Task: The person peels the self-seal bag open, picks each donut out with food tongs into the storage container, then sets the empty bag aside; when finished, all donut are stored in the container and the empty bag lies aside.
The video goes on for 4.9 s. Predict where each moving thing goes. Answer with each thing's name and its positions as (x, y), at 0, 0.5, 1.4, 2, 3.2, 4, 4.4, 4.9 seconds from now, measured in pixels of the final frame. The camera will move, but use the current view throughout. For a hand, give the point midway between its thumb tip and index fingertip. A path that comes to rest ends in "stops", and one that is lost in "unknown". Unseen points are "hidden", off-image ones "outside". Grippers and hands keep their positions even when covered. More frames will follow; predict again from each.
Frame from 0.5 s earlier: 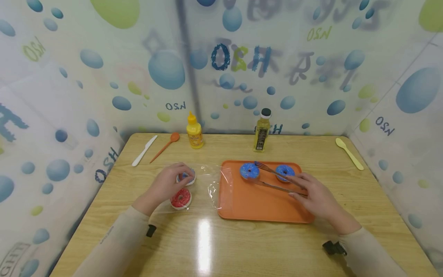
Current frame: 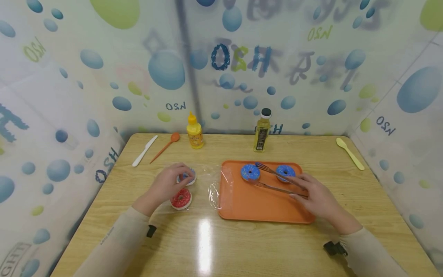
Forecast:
metal food tongs: (282, 182) (279, 184) (246, 192) (232, 194) (210, 196) (223, 198) (239, 197) (260, 195)
red sprinkled donut: (181, 199) (181, 199) (181, 199) (181, 199) (179, 199) (189, 198) (204, 196) (224, 191)
right hand: (285, 188) (282, 188) (252, 196) (237, 196) (217, 195) (226, 199) (243, 200) (265, 199)

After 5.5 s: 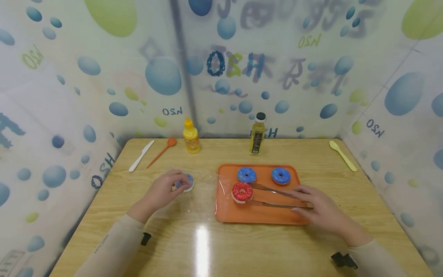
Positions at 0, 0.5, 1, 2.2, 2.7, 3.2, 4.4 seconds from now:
metal food tongs: (281, 199) (302, 199) (318, 200) (299, 198) (266, 197) (240, 200) (217, 190)
red sprinkled donut: (242, 192) (262, 192) (277, 194) (279, 199) stops
right hand: (285, 201) (306, 201) (322, 203) (303, 202) (272, 201) (246, 204) (220, 192)

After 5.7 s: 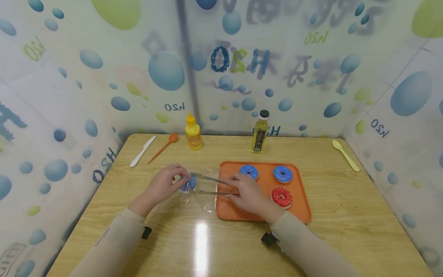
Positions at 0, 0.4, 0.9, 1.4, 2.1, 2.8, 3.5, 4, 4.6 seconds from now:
metal food tongs: (216, 187) (225, 192) (244, 195) (263, 198) (280, 205) (283, 202) (322, 185) (330, 182) (331, 183)
clear self-seal bag: (191, 190) (190, 190) (190, 189) (188, 190) (186, 189) (184, 190) (181, 191) stops
blue sprinkled donut: (188, 183) (194, 188) (211, 190) (229, 190) (243, 196) stops
left hand: (185, 180) (184, 181) (182, 181) (180, 181) (177, 182) (175, 183) stops
right hand: (219, 189) (229, 195) (248, 198) (267, 201) (284, 208) (287, 206) (324, 193) (334, 189) (335, 191)

